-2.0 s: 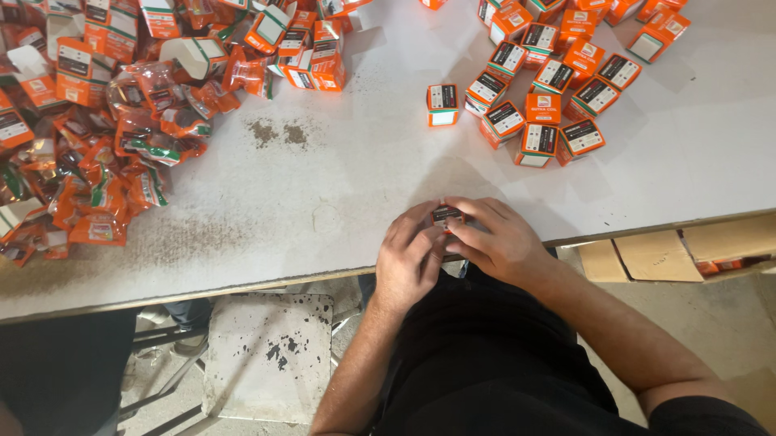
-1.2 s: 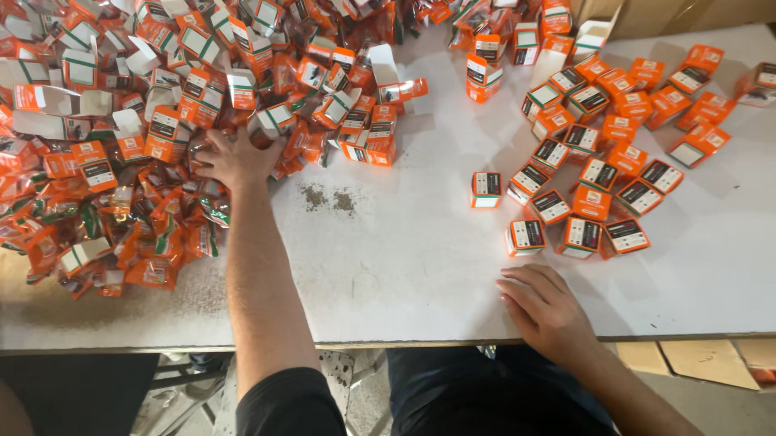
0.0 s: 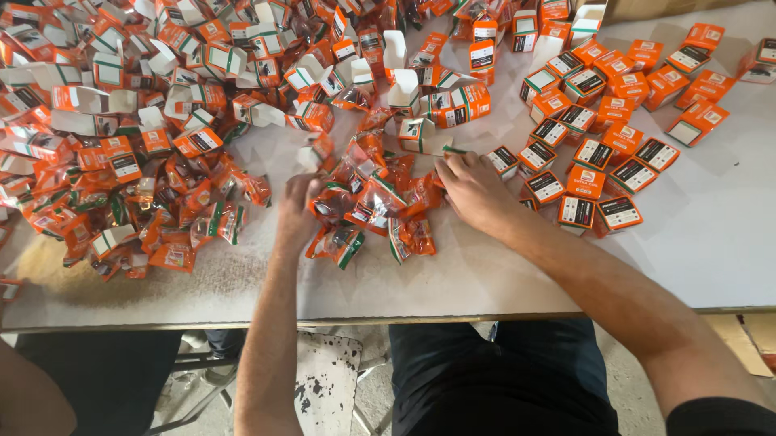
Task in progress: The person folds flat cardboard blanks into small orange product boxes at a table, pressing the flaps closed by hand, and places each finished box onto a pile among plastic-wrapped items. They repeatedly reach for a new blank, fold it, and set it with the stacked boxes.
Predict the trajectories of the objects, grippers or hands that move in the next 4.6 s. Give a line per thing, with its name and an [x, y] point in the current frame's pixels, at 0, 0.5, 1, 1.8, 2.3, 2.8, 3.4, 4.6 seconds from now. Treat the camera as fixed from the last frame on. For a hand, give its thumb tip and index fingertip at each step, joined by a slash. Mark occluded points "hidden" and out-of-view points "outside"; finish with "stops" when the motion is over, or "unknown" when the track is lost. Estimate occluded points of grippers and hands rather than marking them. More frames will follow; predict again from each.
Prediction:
orange carton with white flaps: [416, 134] [429, 137] [413, 105] [548, 132] [479, 273] [483, 275] [486, 260] [488, 270]
orange and green plastic packet: [453, 157] hidden hidden [749, 91] [502, 262] [508, 255] [494, 264] [491, 278]
cluster of closed orange boxes: [600, 133] [600, 133] [639, 115] [666, 107] stops
left hand: [314, 183]/[317, 174] [413, 141]/[431, 108] [421, 137]/[400, 93] [534, 152]/[530, 111] [467, 308]/[464, 272] [491, 298]/[475, 268] [486, 294]/[480, 249] [492, 298]/[486, 261]
right hand: [450, 197]/[440, 164] [438, 168]/[442, 144] [527, 166]/[526, 154] [728, 76]/[731, 81] [485, 268]/[489, 251] [498, 261]/[505, 246] [513, 296]/[492, 271] [502, 290]/[497, 263]

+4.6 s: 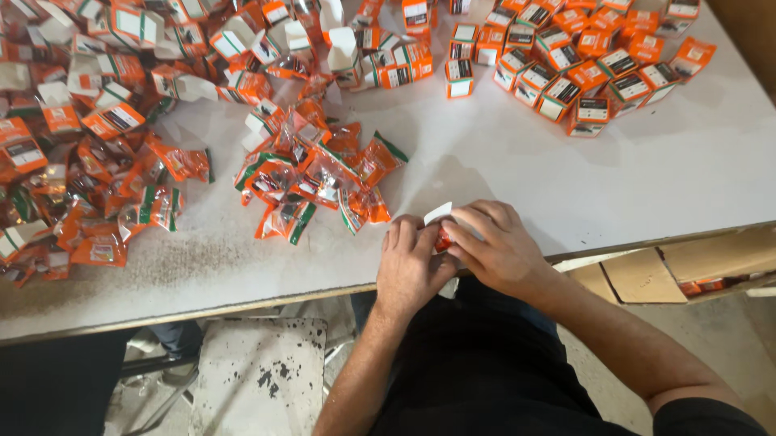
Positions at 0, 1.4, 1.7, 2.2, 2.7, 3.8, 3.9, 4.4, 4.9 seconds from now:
orange carton with white flaps: [440, 233] [444, 246] [446, 249] [439, 245] [524, 103] stops
orange carton with white flaps: [343, 56] [343, 56] [343, 56] [343, 56] [340, 51] [436, 237] [441, 241] [441, 232] [447, 235]
orange and green plastic packet: [380, 159] [380, 159] [380, 159] [380, 159] [380, 159] [472, 227] [469, 225] [467, 229] [468, 236]
left hand: [447, 260]/[438, 224] [445, 262]/[426, 252] [438, 265]/[421, 248] [445, 263]/[441, 247] [350, 75]/[338, 48] [448, 259]/[437, 220] [442, 270]/[435, 232] [445, 255]/[429, 236] [448, 258]/[438, 222]
right hand: [454, 249]/[447, 224] [459, 254]/[445, 237] [450, 263]/[444, 237] [453, 270]/[447, 250] [434, 180]/[427, 160] [454, 229]/[462, 203] [452, 224]/[456, 203] [448, 235]/[458, 207] [462, 266]/[474, 233]

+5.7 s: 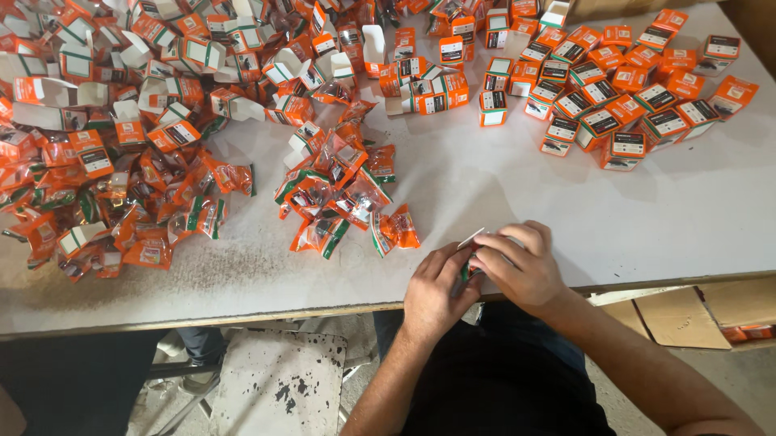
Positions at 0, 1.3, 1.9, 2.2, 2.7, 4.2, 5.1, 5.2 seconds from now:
orange carton with white flaps: [468, 257] [481, 267] [479, 263] [508, 226] [596, 155] stops
orange and green plastic packet: hidden hidden hidden hidden hidden hidden [500, 225] [503, 242]
left hand: [475, 280]/[469, 248] [473, 285]/[465, 269] [477, 287]/[473, 272] [448, 269]/[455, 251] [448, 52]/[419, 12] [398, 44]/[398, 39] [497, 234]/[495, 198] [488, 246]/[487, 206]
right hand: [472, 261]/[479, 249] [485, 281]/[475, 247] [485, 288]/[480, 273] [527, 245]/[514, 227] [495, 266]/[494, 249] unknown

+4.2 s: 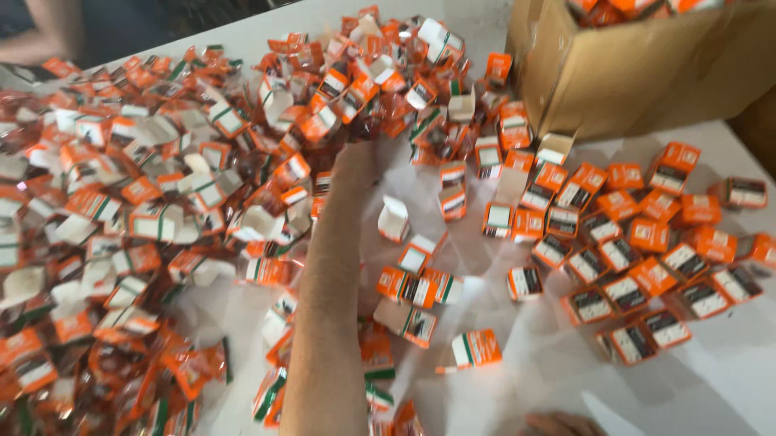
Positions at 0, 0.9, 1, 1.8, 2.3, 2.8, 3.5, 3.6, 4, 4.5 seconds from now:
orange carton with white flaps: [473, 350] [473, 350] [473, 350] outside outside outside outside outside outside outside
orange and green plastic packet: hidden [527, 428] outside outside outside outside outside outside outside outside
left hand: [379, 155]/[378, 148] outside/[522, 422] outside/[513, 427] [466, 419]/[498, 402] outside outside/[482, 428] outside outside outside outside

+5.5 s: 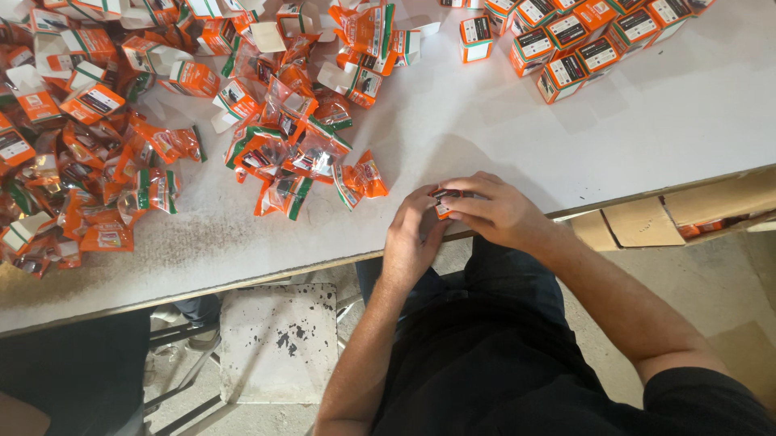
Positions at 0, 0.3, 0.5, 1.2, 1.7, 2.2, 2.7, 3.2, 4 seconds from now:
orange carton with white flaps: [445, 202] [465, 177] [514, 77] stops
orange carton with white flaps: [353, 84] [353, 84] [353, 84] [365, 157] [373, 199] [390, 200] [440, 201] [444, 197] [440, 190]
orange and green plastic packet: hidden hidden hidden hidden hidden outside [488, 179] [468, 181] [471, 184]
left hand: [448, 220]/[434, 199] [432, 209]/[439, 186] [358, 78]/[355, 47] [329, 16]/outside [392, 207]/[353, 164] [410, 223]/[376, 192] [447, 229]/[431, 197] [423, 223]/[431, 199] [449, 213]/[430, 183]
right hand: [456, 219]/[446, 202] [481, 195]/[468, 175] [473, 150]/[469, 122] [368, 120]/[360, 90] [335, 38]/[330, 22] [339, 12]/outside [473, 172]/[465, 152] [457, 184]/[461, 173] [452, 193]/[468, 174]

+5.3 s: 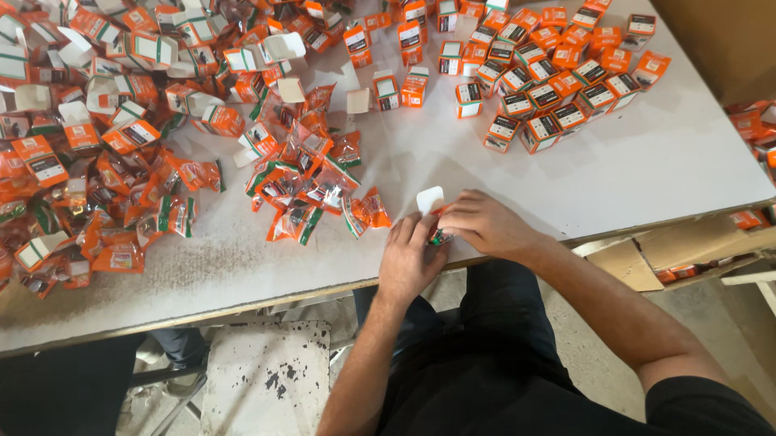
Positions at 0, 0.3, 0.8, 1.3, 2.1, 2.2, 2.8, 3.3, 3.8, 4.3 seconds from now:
orange carton with white flaps: [433, 218] [425, 219] [434, 228] [431, 227] [430, 236] [436, 239] [441, 245] [440, 243] [442, 240] [472, 152]
left hand: [444, 248]/[435, 208] [448, 244]/[432, 209] [444, 249]/[432, 228] [437, 255]/[432, 234] [437, 259]/[427, 245] [438, 261]/[427, 247] [443, 260]/[418, 239] [451, 256]/[419, 233] [448, 255]/[421, 228] [304, 105]/[315, 82]
right hand: [450, 234]/[442, 226] [447, 229]/[446, 217] [446, 245]/[445, 228] [443, 242]/[447, 213] [440, 245]/[433, 231] [444, 244]/[441, 221] [445, 259]/[434, 242] [450, 249]/[440, 235] [456, 255]/[446, 243] [363, 254]/[345, 228]

